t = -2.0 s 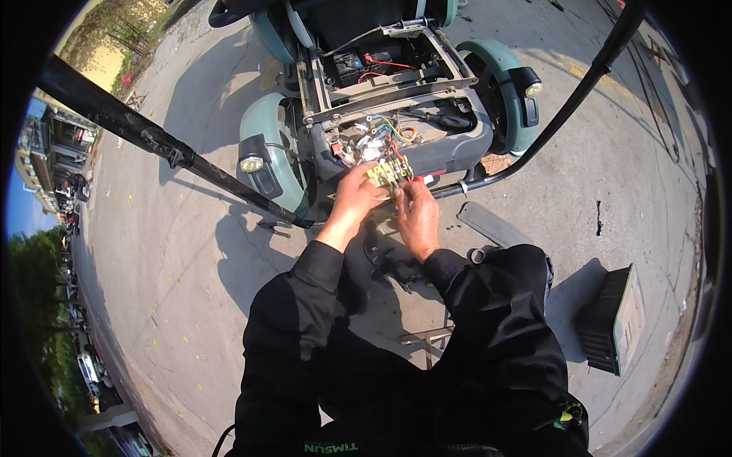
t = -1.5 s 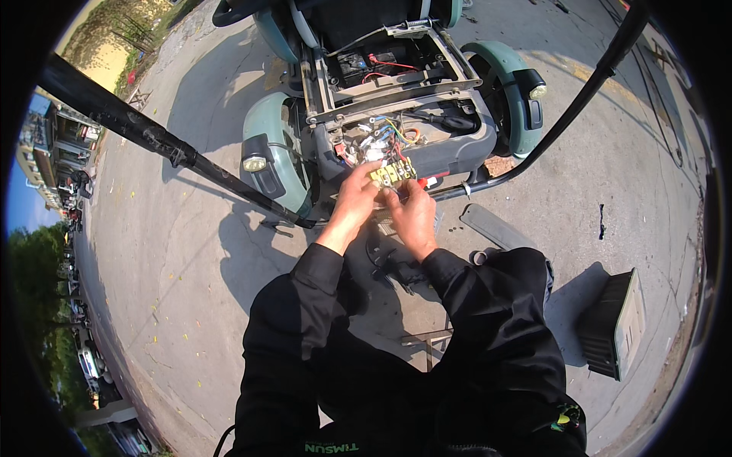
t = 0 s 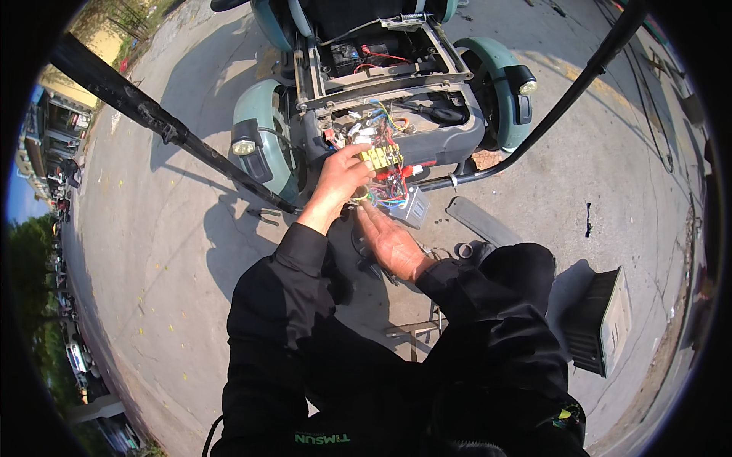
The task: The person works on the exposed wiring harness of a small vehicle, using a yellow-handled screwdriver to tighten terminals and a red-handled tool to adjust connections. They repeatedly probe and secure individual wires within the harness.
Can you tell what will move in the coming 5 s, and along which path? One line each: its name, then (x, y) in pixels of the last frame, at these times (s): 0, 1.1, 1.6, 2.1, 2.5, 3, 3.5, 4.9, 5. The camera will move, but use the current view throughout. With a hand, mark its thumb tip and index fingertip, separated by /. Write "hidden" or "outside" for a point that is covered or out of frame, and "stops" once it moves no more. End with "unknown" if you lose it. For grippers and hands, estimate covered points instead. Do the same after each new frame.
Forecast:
green, blue and yellow controller leads: (375, 197) (382, 197) (378, 211) (391, 201) (384, 203) (380, 205) (384, 197) (390, 192) (390, 192)
left hand: (368, 166)/(371, 149) (364, 185)/(362, 154) (351, 170)/(358, 150) (357, 183)/(363, 148) (357, 194)/(368, 152) (361, 184)/(366, 154) (383, 182)/(366, 156) (378, 177)/(369, 163) (377, 179)/(369, 164)
right hand: (372, 237)/(357, 206) (374, 219)/(371, 202) (394, 215)/(388, 204) (398, 207)/(397, 200) (392, 199)/(388, 198) (394, 212)/(388, 203) (395, 196)/(391, 187) (398, 169)/(398, 169) (397, 170)/(397, 168)

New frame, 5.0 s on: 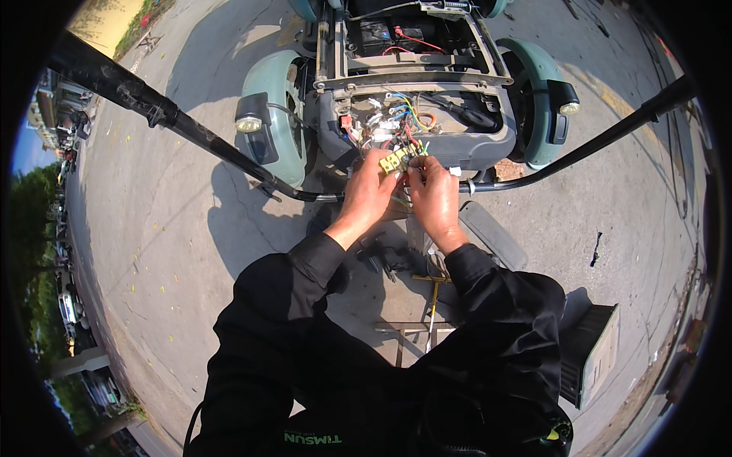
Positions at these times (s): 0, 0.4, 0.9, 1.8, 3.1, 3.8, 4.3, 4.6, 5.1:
right hand: (415, 170)/(414, 167) (420, 190)/(415, 174) (408, 202)/(409, 189) (408, 185)/(408, 172) (413, 191)/(407, 164) (396, 211)/(394, 203) (398, 215)/(398, 210) (408, 203)/(409, 197) (402, 185)/(401, 186)

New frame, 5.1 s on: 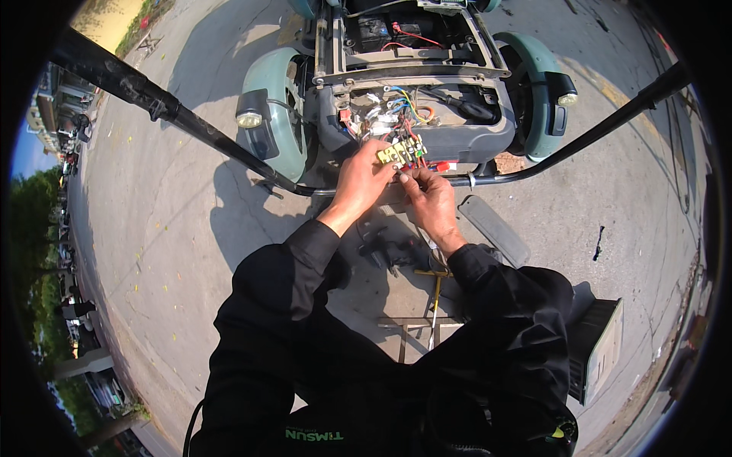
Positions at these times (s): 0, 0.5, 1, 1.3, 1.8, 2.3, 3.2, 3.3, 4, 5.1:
yellow and blue harness wires: (400, 96) (400, 96) (400, 96) (400, 96) (400, 96) (400, 96) (400, 96) (400, 96) (400, 96) (411, 112)
left hand: (395, 164)/(388, 149) (389, 167)/(386, 150) (390, 168)/(389, 148) (390, 169)/(388, 144) (388, 171)/(388, 144) (389, 166)/(390, 142) (390, 167)/(387, 148) (390, 167)/(387, 148) (389, 169)/(385, 147) (404, 94)/(407, 103)
right hand: (402, 178)/(401, 179) (404, 173)/(403, 176) (401, 175)/(402, 176) (400, 174)/(399, 176) (401, 169)/(401, 176) (400, 170)/(401, 175) (427, 162)/(437, 161) (431, 171)/(440, 169) (447, 194)/(459, 187) (431, 119)/(416, 125)

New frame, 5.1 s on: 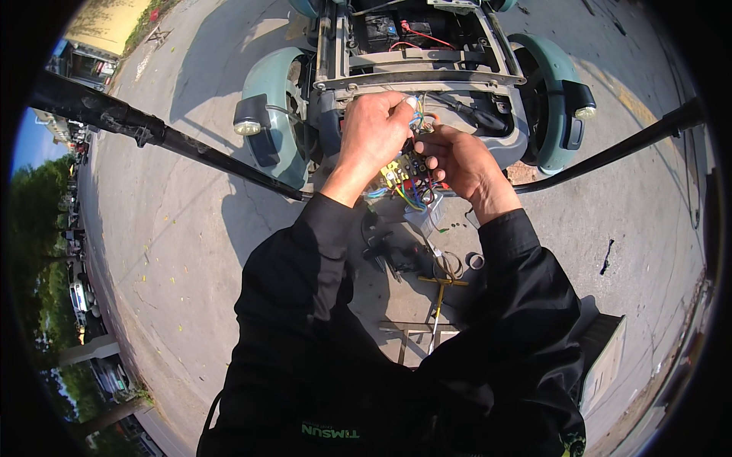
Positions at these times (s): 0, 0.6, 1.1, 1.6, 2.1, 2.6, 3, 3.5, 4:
yellow and blue harness wires: (416, 121) (400, 131) (402, 133) (402, 136) (410, 136) (406, 137) (405, 139) (406, 139) (399, 137)
left hand: (409, 102)/(412, 111) (379, 133)/(393, 139) (389, 138)/(389, 144) (406, 150)/(401, 145) (395, 146)/(393, 142) (396, 151)/(395, 140) (394, 151)/(395, 142) (397, 151)/(394, 141) (393, 160)/(392, 153)
right hand: (438, 128)/(422, 134) (416, 127)/(410, 133) (403, 147)/(405, 149) (406, 159)/(416, 154) (436, 149)/(440, 144) (425, 169)/(437, 164) (412, 170)/(435, 160) stops

